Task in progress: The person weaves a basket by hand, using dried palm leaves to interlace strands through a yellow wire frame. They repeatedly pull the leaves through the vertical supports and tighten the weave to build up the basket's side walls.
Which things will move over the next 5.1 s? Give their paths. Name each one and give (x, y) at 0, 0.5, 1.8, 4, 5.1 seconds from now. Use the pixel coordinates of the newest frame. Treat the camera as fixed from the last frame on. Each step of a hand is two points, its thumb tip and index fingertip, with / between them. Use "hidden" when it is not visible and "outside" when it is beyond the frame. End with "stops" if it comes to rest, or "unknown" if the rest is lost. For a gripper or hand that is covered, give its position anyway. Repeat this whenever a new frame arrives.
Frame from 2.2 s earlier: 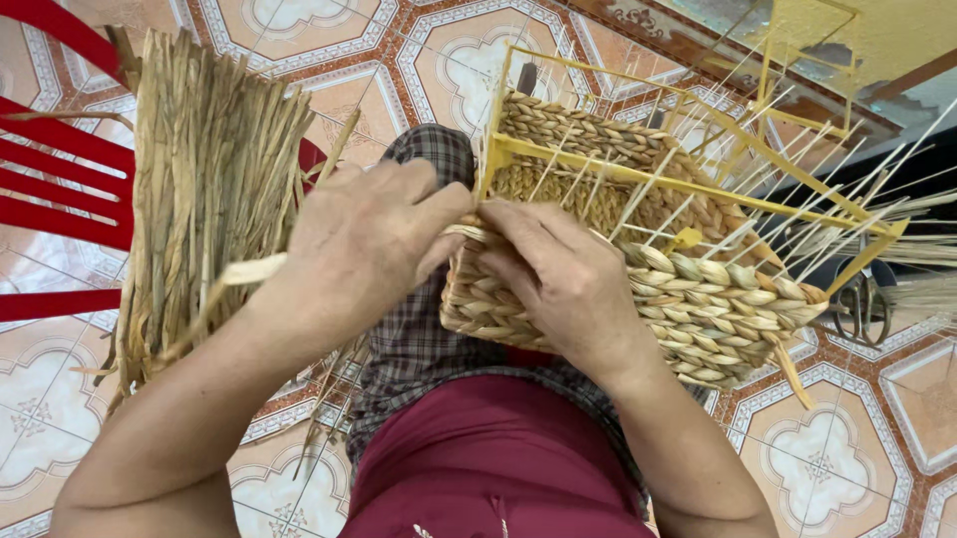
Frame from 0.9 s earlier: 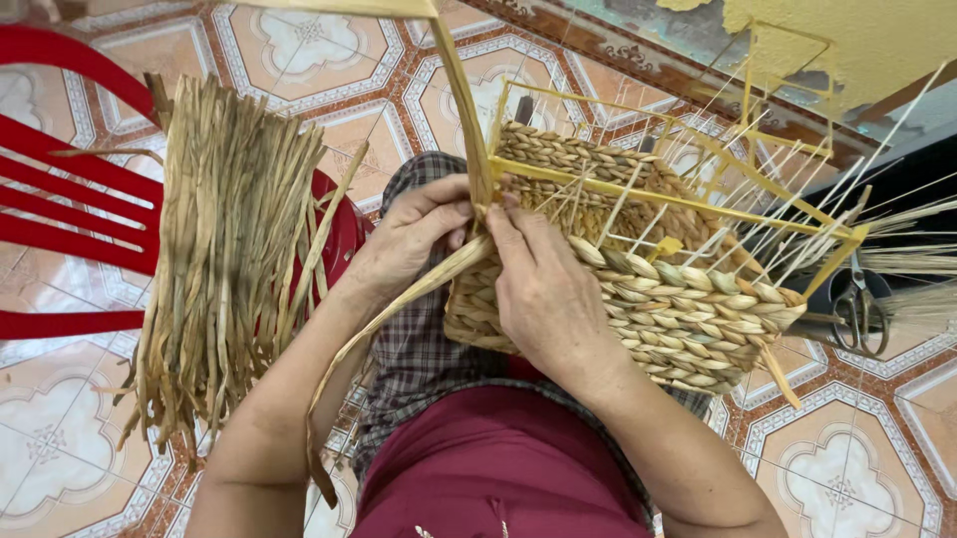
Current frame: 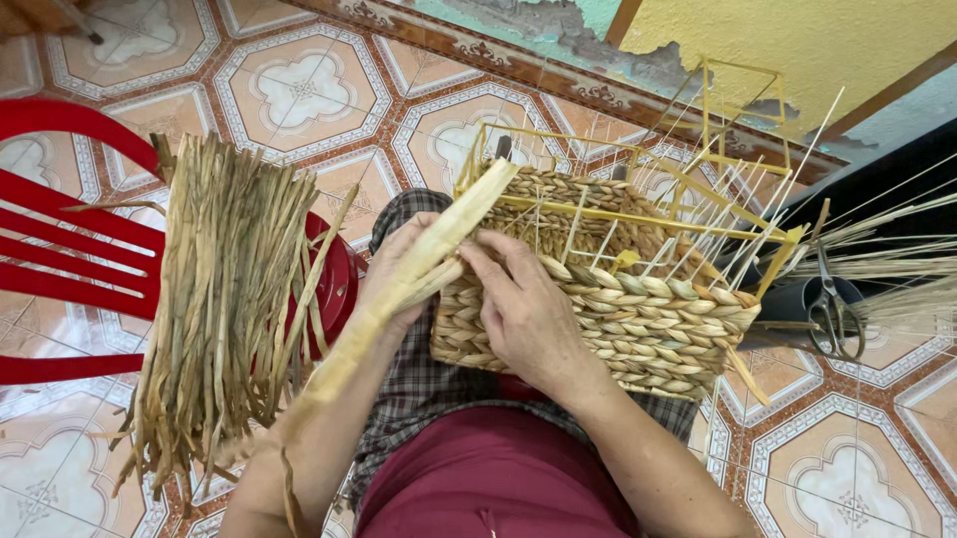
woven basket with yellow wire frame: (598, 276) (587, 275) (600, 270) (561, 248) (537, 267)
dried palm leaf strand: (392, 291) (472, 341) (307, 220) (702, 379) (625, 274)
dried palm leaf strand: (434, 281) (345, 336) (351, 349) (558, 347) (637, 347)
left hand: (429, 227)/(441, 219) (410, 212)/(432, 211) (172, 207)/(215, 187) (373, 145)/(369, 141) (572, 390)/(583, 386)
right hand: (489, 293)/(467, 245) (517, 299)/(494, 274) (585, 319)/(588, 295) (875, 235)/(887, 224) (728, 290)/(735, 278)

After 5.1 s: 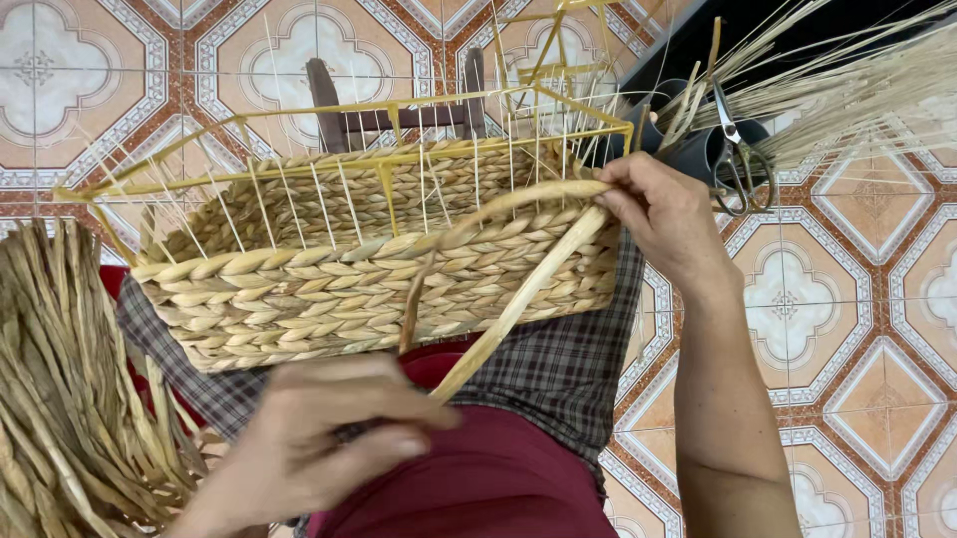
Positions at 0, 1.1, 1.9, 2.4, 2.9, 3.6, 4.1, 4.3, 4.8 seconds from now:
dried palm leaf strand: (486, 214) (453, 224) (411, 248) (342, 295) (281, 336) (353, 270) (406, 221) (462, 227) (373, 191)
dried palm leaf strand: (511, 311) (510, 349) (451, 421) (356, 197) (408, 229) (376, 286) (533, 219) (551, 218) (497, 258)
left hand: (415, 443)/(435, 422) (551, 217)/(553, 147) (585, 297)/(581, 196) (547, 186)/(536, 167) (603, 221)/(596, 217) (529, 254)/(540, 214) (509, 187)/(517, 204) (548, 186)/(560, 177) (486, 227)/(471, 204)
right hand: (601, 192)/(604, 176) (603, 215)/(598, 188) (609, 184)/(609, 170) (576, 189)/(576, 175) (593, 178)/(587, 169) (623, 164)/(633, 150) (568, 189)/(570, 180) (578, 195)/(577, 184) (560, 201)/(560, 190)

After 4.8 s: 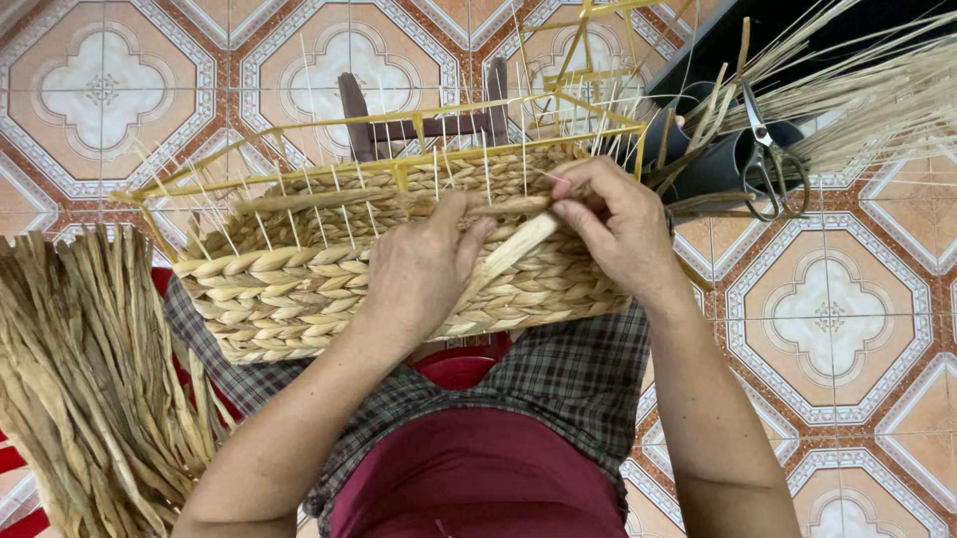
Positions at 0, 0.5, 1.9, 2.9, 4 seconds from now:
dried palm leaf strand: (381, 196) (384, 258) hidden (456, 300) (588, 174)
dried palm leaf strand: (501, 259) (537, 228) (351, 153) (468, 232) (342, 333)
left hand: (489, 228)/(475, 207) (490, 262)/(511, 199) (470, 234)/(456, 223) (432, 256)/(429, 230) (528, 242)/(526, 238)
right hand: (562, 202)/(561, 191) (593, 175)/(588, 162) (531, 194)/(540, 177) (525, 193)/(529, 183) (517, 203)/(513, 195)

